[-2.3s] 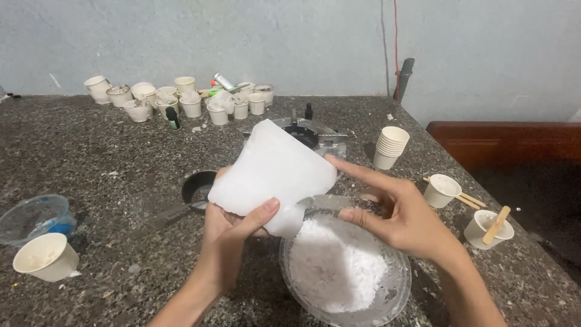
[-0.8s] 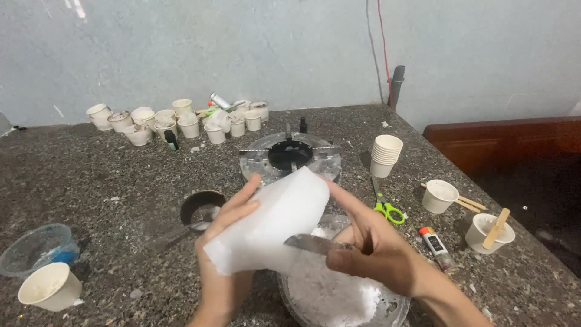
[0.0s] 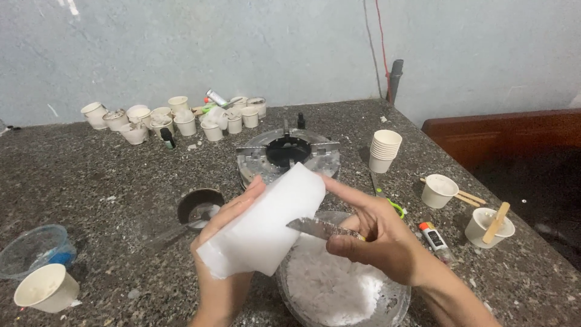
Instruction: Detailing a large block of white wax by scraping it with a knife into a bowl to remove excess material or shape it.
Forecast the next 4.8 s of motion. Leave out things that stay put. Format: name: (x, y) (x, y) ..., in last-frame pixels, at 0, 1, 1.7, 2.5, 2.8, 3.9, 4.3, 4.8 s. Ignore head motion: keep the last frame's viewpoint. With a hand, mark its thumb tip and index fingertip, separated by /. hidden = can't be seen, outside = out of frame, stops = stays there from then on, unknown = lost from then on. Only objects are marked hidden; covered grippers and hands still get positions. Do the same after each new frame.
knife with orange handle: (345, 235) (339, 242) (336, 250) (337, 242) (337, 236) (333, 254) (336, 252) (334, 265)
right hand: (325, 244)/(310, 175) (320, 253)/(312, 172) (323, 260)/(309, 174) (323, 249)/(310, 173) (325, 244)/(311, 173) (320, 268)/(311, 176) (322, 265)/(311, 174) (323, 276)/(312, 176)

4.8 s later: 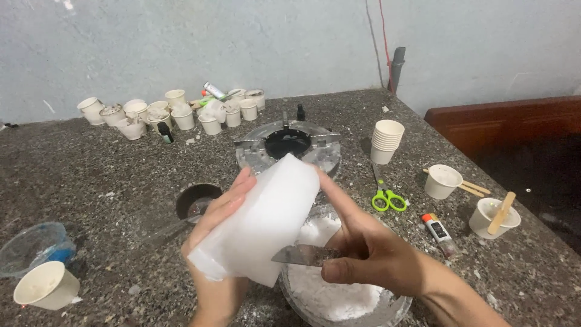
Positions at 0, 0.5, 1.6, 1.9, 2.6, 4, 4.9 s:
white wax block: (257, 223) (256, 223) (255, 223) (256, 220) (256, 219) (257, 221) (258, 201)
knife with orange handle: (333, 259) (333, 250) (335, 240) (337, 235) (333, 236) (337, 220) (340, 209)
left hand: (247, 225)/(246, 204) (249, 229)/(244, 204) (251, 226)/(243, 199) (256, 224)/(246, 196) (262, 224)/(247, 195) (265, 227)/(253, 193) (272, 231)/(249, 181)
right hand: (321, 271)/(310, 168) (322, 262)/(307, 169) (328, 248)/(308, 168) (330, 243)/(307, 168) (325, 244)/(303, 167) (332, 228)/(308, 169) (335, 219)/(312, 175)

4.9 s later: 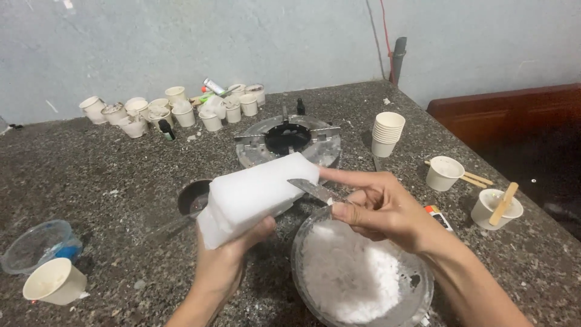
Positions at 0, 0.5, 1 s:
knife with orange handle: (340, 202) (353, 198) (356, 193)
left hand: (272, 225)/(249, 176) (265, 221)/(232, 176) (266, 219)/(233, 172)
right hand: (334, 212)/(312, 169) (345, 207)/(313, 162) (351, 179)/(311, 155)

